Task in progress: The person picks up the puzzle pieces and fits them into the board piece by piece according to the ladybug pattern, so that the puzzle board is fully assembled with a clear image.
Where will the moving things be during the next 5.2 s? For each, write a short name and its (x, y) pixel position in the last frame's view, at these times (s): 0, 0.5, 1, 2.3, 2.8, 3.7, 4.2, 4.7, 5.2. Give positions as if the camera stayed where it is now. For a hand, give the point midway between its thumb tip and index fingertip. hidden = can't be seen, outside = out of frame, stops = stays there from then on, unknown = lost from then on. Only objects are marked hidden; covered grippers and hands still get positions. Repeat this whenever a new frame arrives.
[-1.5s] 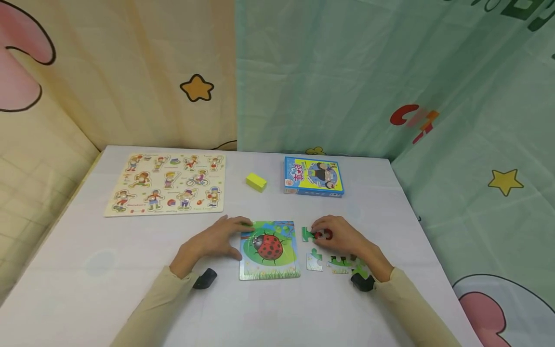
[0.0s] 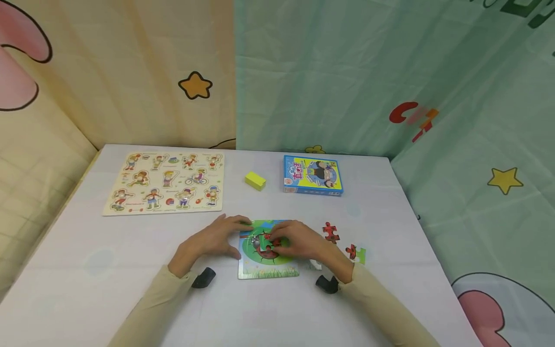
green ladybug-head puzzle piece: (265, 242) (254, 246) stops
right hand: (268, 248) (258, 253) (255, 253) (254, 255) (254, 256) (281, 244) (315, 237) (333, 238) (333, 237)

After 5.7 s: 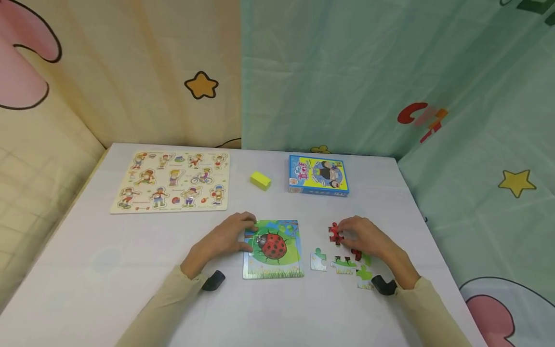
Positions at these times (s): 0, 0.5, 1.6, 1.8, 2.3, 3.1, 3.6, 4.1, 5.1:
red spotted puzzle piece: (336, 233) (329, 232) (274, 246) stops
right hand: (338, 239) (332, 237) (280, 252) (277, 252) (275, 254) (274, 254) (273, 254) (273, 254) (328, 250)

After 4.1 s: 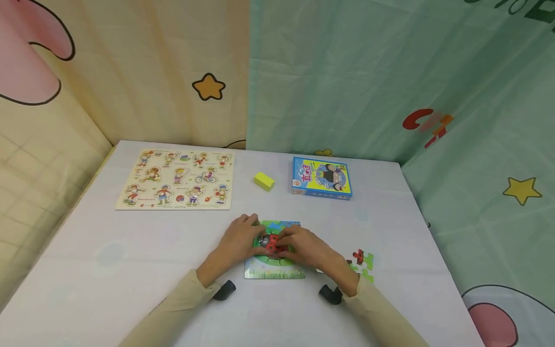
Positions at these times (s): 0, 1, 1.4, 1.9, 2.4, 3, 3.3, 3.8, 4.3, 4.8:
red and green puzzle piece: (363, 258) (363, 258) (363, 258) (363, 257) (364, 257) (363, 254) (355, 249) (322, 243) (299, 243) (290, 245)
right hand: (275, 255) (330, 252) (352, 248) (362, 255) (361, 259) (360, 255) (353, 248) (320, 241) (296, 242) (287, 246)

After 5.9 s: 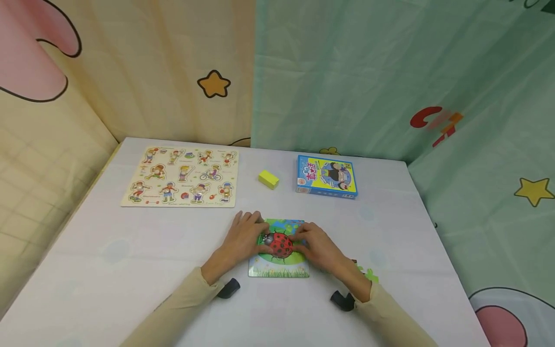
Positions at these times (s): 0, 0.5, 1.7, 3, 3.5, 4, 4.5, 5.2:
pale blue-green corner puzzle piece: (324, 264) (324, 264) (324, 264) (324, 264) (325, 263) (325, 261) (308, 259) (276, 260)
right hand: (289, 246) (289, 246) (290, 244) (315, 260) (324, 266) (326, 268) (308, 266) (277, 267)

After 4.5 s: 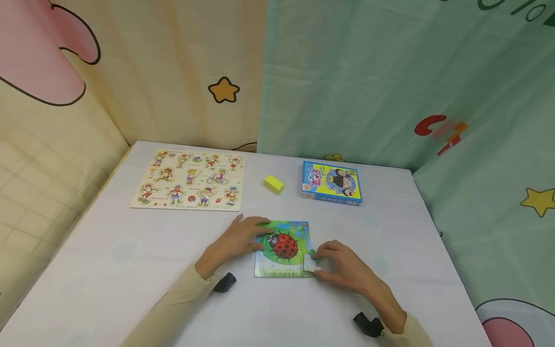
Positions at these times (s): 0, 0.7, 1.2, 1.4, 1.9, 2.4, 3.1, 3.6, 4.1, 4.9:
pale blue-green corner puzzle piece: (312, 262) (280, 263) (268, 263) stops
right hand: (312, 270) (281, 270) (270, 270) (268, 270) (267, 269) (267, 268) (269, 265) (287, 263) (331, 272) (349, 279)

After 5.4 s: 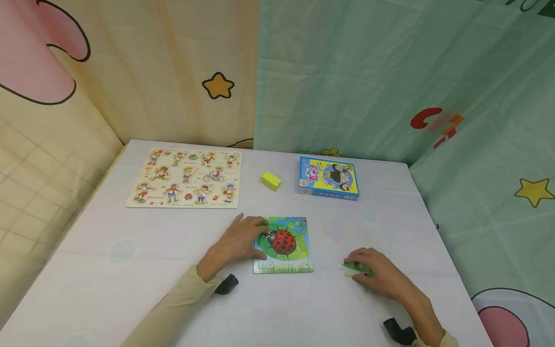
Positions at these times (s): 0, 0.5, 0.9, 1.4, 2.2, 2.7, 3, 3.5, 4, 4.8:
green and white edge puzzle piece with black legs: (353, 269) (344, 264) (324, 259) (294, 259) (286, 260) (282, 261) stops
right hand: (348, 273) (341, 268) (320, 263) (293, 264) (283, 264) (281, 266) (280, 266) (279, 265) (286, 268) (291, 272)

